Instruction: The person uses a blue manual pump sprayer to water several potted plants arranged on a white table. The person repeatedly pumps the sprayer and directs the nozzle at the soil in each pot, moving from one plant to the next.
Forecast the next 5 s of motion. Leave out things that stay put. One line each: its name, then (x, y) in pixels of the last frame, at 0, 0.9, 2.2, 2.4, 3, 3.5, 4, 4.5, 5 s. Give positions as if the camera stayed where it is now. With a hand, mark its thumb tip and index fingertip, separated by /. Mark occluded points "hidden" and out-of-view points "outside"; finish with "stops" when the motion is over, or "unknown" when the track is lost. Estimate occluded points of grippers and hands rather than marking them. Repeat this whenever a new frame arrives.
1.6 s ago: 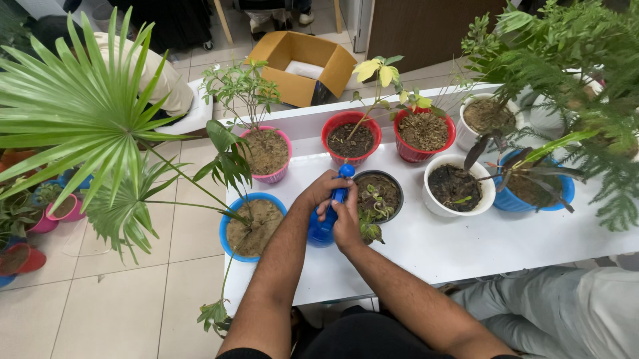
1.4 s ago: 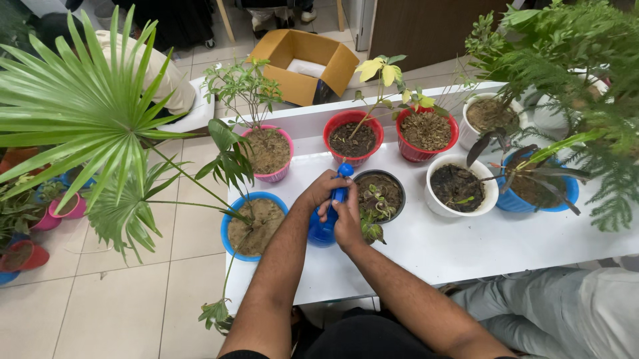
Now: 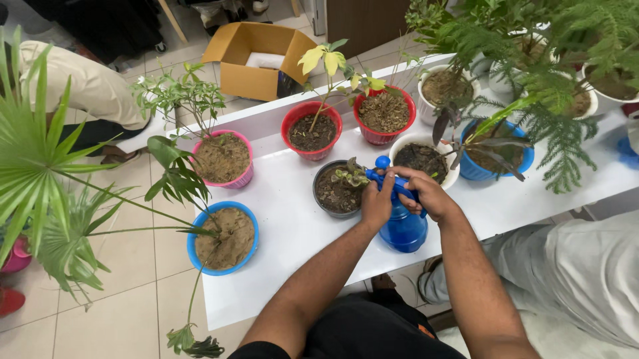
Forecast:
blue pump sprayer: (398, 212) (402, 217) (409, 221) (405, 230) (335, 268) (297, 227) (288, 211) stops
left hand: (390, 174)/(389, 176) (393, 177)/(396, 185) (429, 191)/(420, 195) (419, 196)/(416, 200) (316, 243)/(328, 247) (302, 189)/(308, 193) (297, 173)/(303, 171) (291, 171)/(303, 175) (291, 171)/(303, 179)
right hand: (409, 186)/(381, 173) (406, 187)/(389, 175) (429, 209)/(421, 184) (420, 212)/(414, 192) (325, 257)/(311, 240) (303, 205)/(300, 186) (294, 187)/(295, 165) (294, 191)/(294, 167) (296, 194)/(295, 170)

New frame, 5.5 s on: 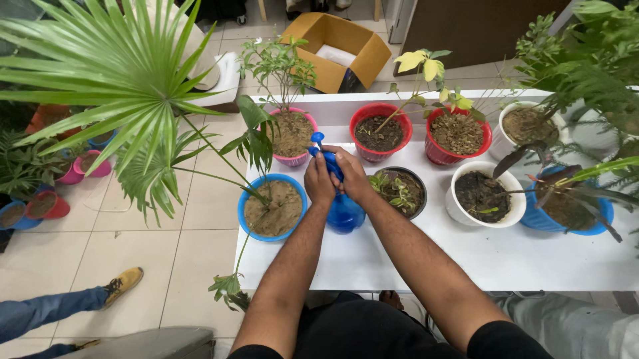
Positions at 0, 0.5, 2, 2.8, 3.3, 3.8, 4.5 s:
blue pump sprayer: (338, 196) (329, 193) (331, 201) (340, 226) (342, 221) (342, 219) (330, 186)
left hand: (320, 154)/(326, 158) (311, 151)/(317, 157) (311, 172)/(314, 168) (326, 198)/(318, 197) (325, 203)/(318, 197) (325, 197)/(316, 193) (331, 150)/(322, 151)
right hand: (339, 154)/(322, 150) (327, 159)/(313, 147) (327, 172)/(311, 167) (338, 190)/(314, 186) (335, 192)/(312, 191) (331, 189)/(312, 186) (332, 163)/(318, 144)

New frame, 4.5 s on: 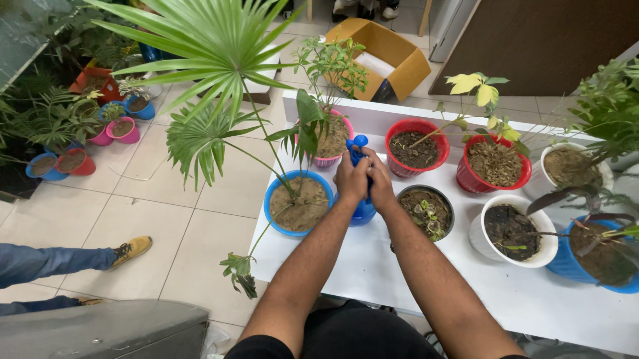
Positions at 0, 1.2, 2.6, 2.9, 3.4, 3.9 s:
blue pump sprayer: (360, 191) (352, 191) (352, 192) (352, 192) (376, 196) (380, 190)
left hand: (368, 157)/(357, 156) (348, 157)/(348, 156) (349, 159)/(347, 158) (349, 160)/(348, 157) (395, 164)/(395, 169) (407, 165)/(403, 168)
right hand: (369, 169)/(358, 148) (356, 170)/(341, 152) (356, 171)/(342, 153) (357, 172)/(344, 153) (392, 182)/(401, 163) (398, 176)/(412, 154)

